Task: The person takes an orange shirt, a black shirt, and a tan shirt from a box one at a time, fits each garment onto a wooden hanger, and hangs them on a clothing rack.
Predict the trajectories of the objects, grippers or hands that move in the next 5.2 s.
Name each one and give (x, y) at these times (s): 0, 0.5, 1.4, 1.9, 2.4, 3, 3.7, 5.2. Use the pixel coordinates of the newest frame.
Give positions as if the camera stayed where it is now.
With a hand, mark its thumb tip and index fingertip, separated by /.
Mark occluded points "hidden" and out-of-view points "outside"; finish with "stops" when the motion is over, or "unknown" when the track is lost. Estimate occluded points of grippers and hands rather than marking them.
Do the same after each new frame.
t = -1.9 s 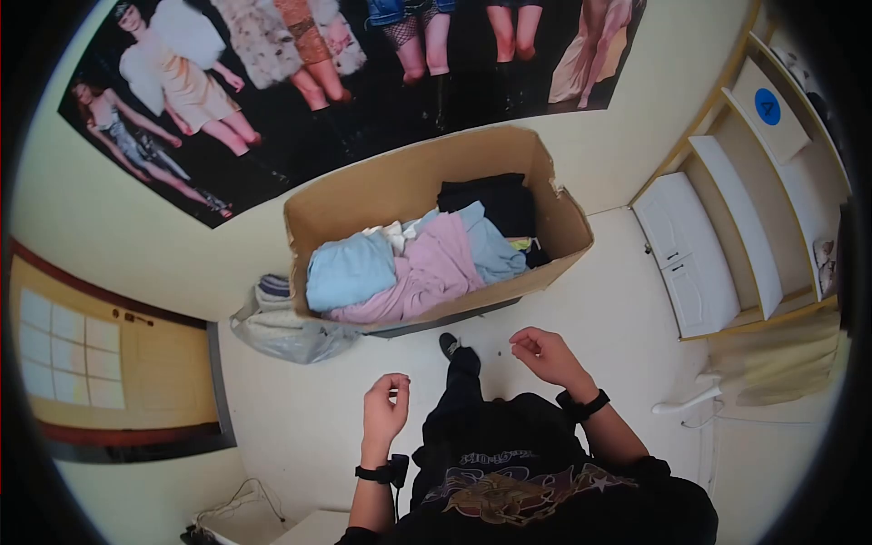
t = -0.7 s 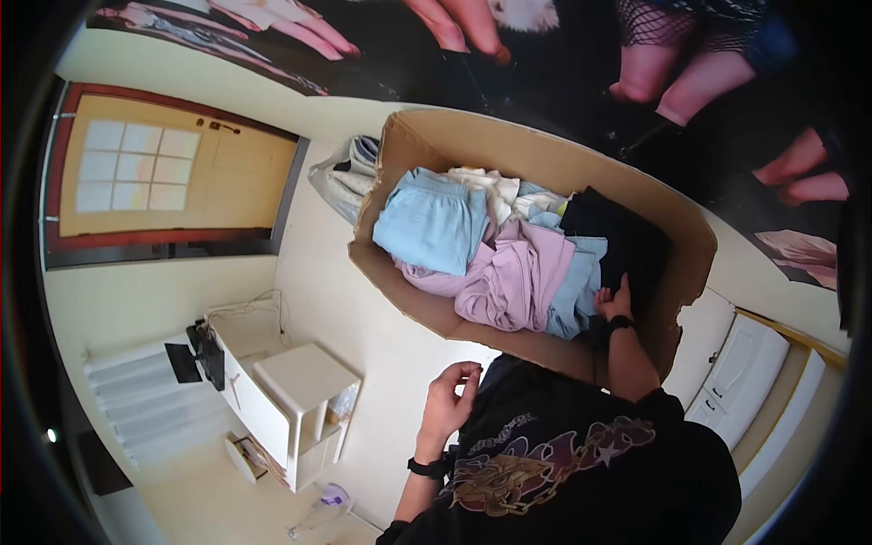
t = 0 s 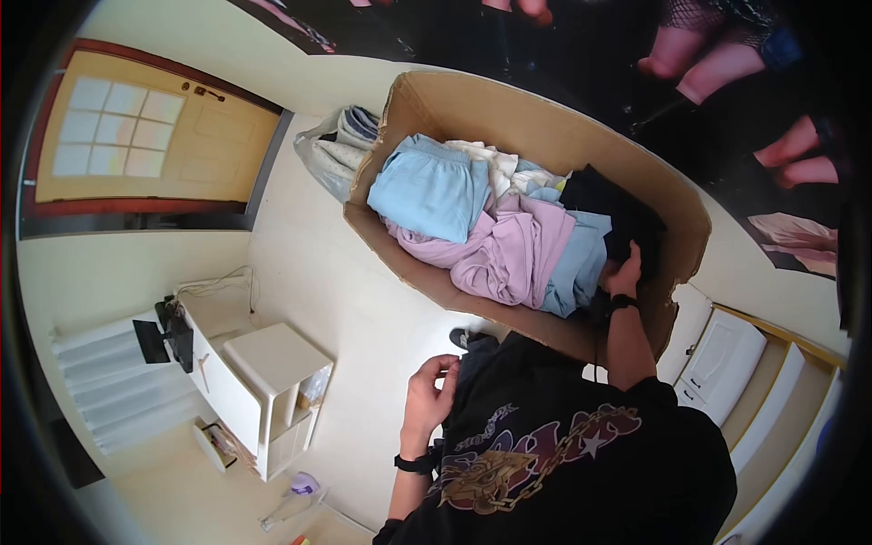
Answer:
black shirt: (616, 218) (589, 230) (205, 387) (199, 312) (163, 296) (162, 358) (148, 351) (151, 390)
right hand: (631, 240)/(624, 243) (573, 278)/(616, 235) (215, 394)/(207, 364) (199, 300)/(208, 299) (173, 252)/(175, 246) (157, 330)/(165, 337) (153, 347)/(158, 346) (173, 371)/(173, 374)

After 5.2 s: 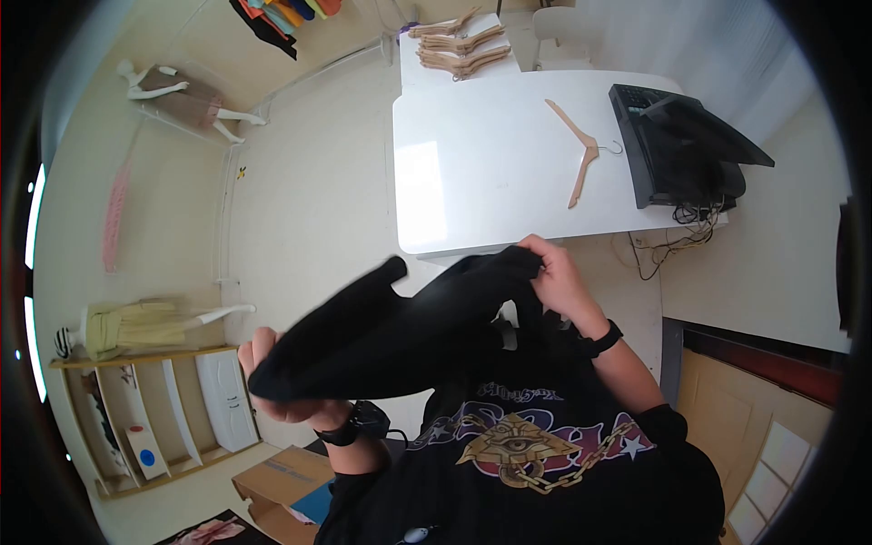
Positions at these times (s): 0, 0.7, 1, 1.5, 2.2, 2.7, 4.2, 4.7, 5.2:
black shirt: (402, 334) (477, 274) (483, 228) (441, 196) (439, 222) (537, 327) (480, 252) (466, 278) (488, 314)
left hand: (264, 372)/(275, 371) (368, 264)/(356, 272) (439, 237)/(408, 244) (402, 216)/(399, 213) (367, 227)/(367, 237) (472, 321)/(431, 263) (435, 269)/(477, 242) (385, 266)/(411, 252) (459, 327)/(474, 302)
right hand: (520, 260)/(513, 254) (598, 282)/(591, 273) (557, 294)/(569, 266) (435, 313)/(477, 240) (499, 294)/(504, 277) (552, 318)/(527, 309) (518, 308)/(542, 261) (533, 300)/(518, 284) (503, 335)/(481, 319)

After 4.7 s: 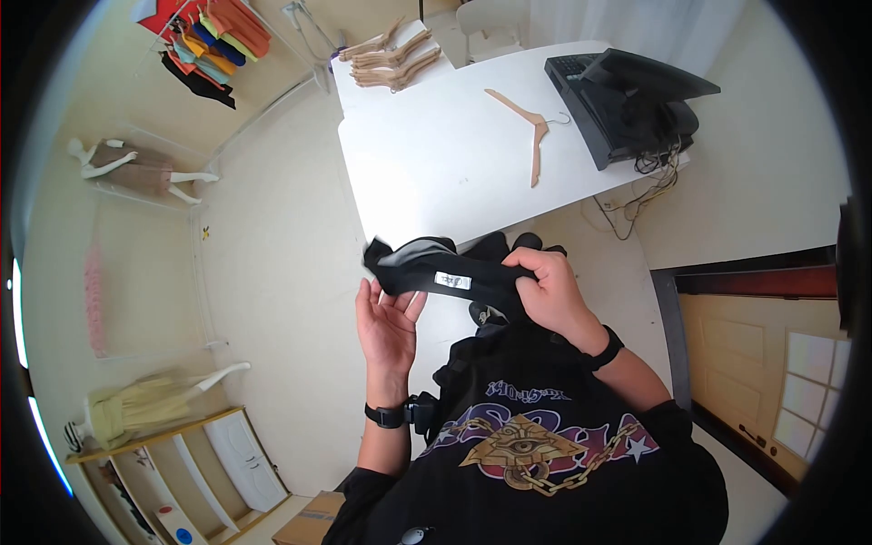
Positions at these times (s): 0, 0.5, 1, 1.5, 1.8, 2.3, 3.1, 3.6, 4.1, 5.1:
black shirt: (450, 272) (480, 303) (470, 260) (429, 207) (381, 225) (360, 265) (279, 386) (233, 393) (211, 367) (162, 357)
wooden hanger: (538, 124) (538, 124) (538, 124) (534, 120) (540, 129) (417, 125) (323, 337) (246, 374) (220, 349) (168, 337)
left hand: (366, 281)/(388, 262) (454, 325)/(463, 297) (409, 288)/(420, 281) (393, 248)/(401, 250) (372, 248)/(380, 258) (326, 289)/(342, 298) (258, 400)/(268, 399) (221, 404)/(223, 399) (207, 400)/(208, 396) (152, 367)/(152, 367)
right hand: (521, 277)/(503, 264) (501, 318)/(475, 307) (513, 253)/(489, 246) (517, 153)/(533, 140) (530, 155)/(544, 152) (400, 168)/(393, 164) (302, 367)/(296, 365) (243, 388)/(241, 389) (223, 340)/(221, 340) (175, 336)/(176, 335)

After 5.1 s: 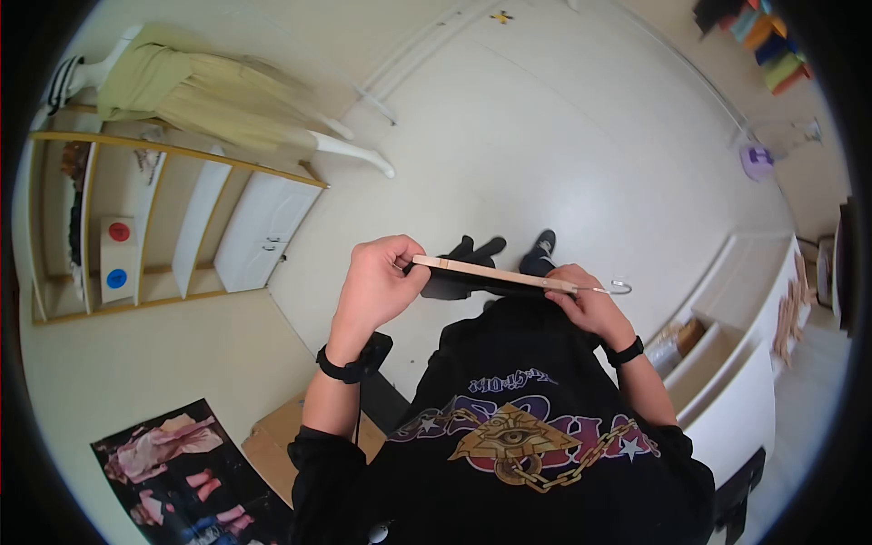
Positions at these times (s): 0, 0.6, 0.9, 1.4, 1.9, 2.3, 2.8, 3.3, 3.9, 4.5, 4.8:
black shirt: (470, 277) (492, 146) (515, 90) (538, 43) outside outside outside outside outside outside outside
wooden hanger: (538, 282) (556, 183) (565, 139) (573, 62) outside outside outside outside outside outside outside
left hand: (417, 265)/(417, 263) (435, 96)/(432, 94) (467, 25)/(466, 25) outside outside outside outside outside outside unknown
right hand: (550, 296)/(549, 289) (579, 160)/(579, 155) (578, 113)/(578, 105) (570, 18)/(575, 20) outside outside outside outside unknown

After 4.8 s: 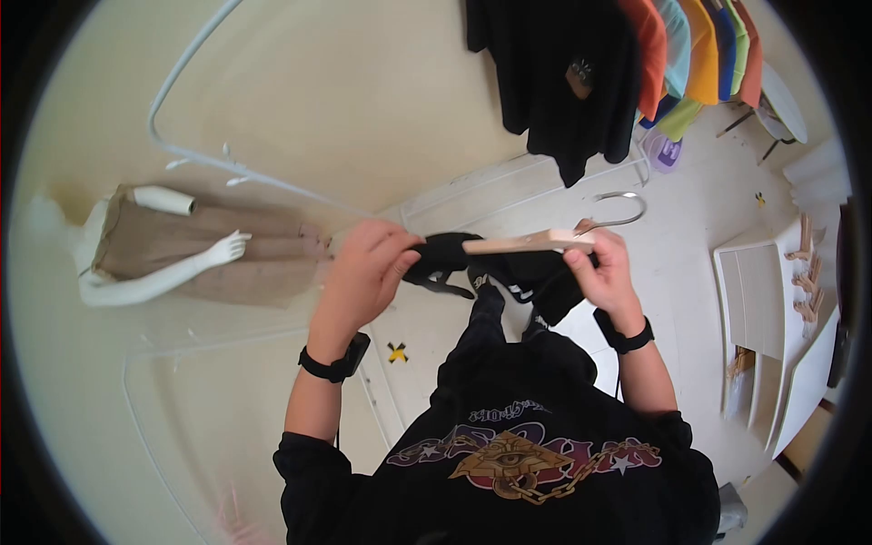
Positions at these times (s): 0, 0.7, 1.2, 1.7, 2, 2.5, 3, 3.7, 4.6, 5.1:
black shirt: (507, 270) (480, 195) (484, 146) (489, 95) (487, 81) (514, 68) (491, 37) (508, 84) hidden hidden
wooden hanger: (552, 241) (506, 173) (478, 100) (490, 70) (510, 68) (542, 49) outside (477, 21) hidden hidden
left hand: (415, 253)/(419, 238) (415, 152)/(412, 140) (413, 68)/(412, 67) (445, 24)/(443, 22) (459, 14)/(459, 8) outside outside (451, 54)/(452, 50) (666, 311)/(664, 304) (740, 395)/(736, 391)
right hand: (557, 254)/(560, 243) (474, 145)/(500, 151) (527, 111)/(548, 95) (559, 48)/(555, 42) (543, 29)/(545, 20) (543, 4)/outside outside (616, 120)/(620, 114) (677, 404)/(675, 401) (723, 458)/(720, 456)

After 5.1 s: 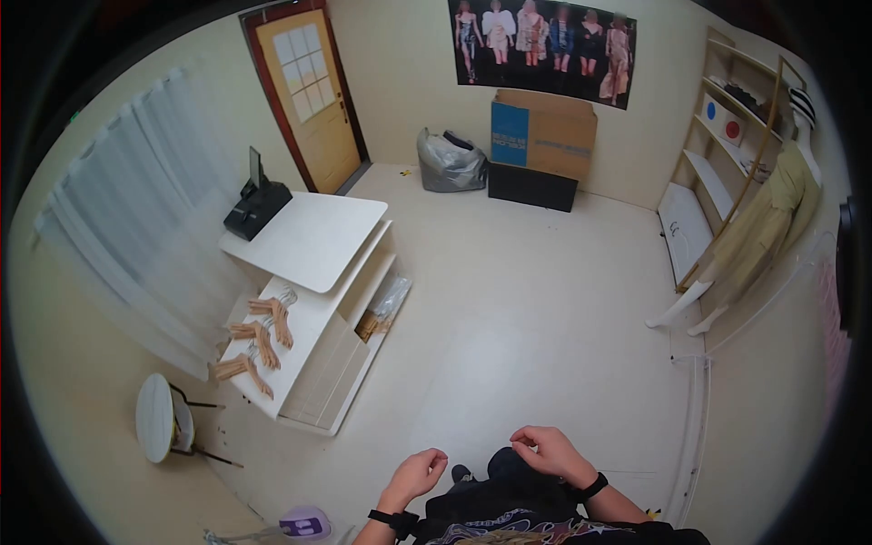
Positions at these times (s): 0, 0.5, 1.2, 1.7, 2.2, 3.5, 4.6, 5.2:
orange-tan shirt: hidden hidden hidden (569, 118) (569, 118) (569, 138) (525, 84) (518, 119)
left hand: (445, 460)/(443, 458) (447, 330)/(444, 331) (482, 197)/(481, 201) (513, 150)/(512, 153) (532, 123)/(532, 124) (546, 104)/(542, 104) (530, 88)/(527, 93) (534, 104)/(525, 107)
right hand: (515, 447)/(513, 442) (492, 307)/(492, 307) (521, 185)/(522, 188) (548, 150)/(548, 152) (562, 116)/(562, 118) (575, 136)/(577, 141) (550, 83)/(552, 81) (527, 101)/(520, 107)

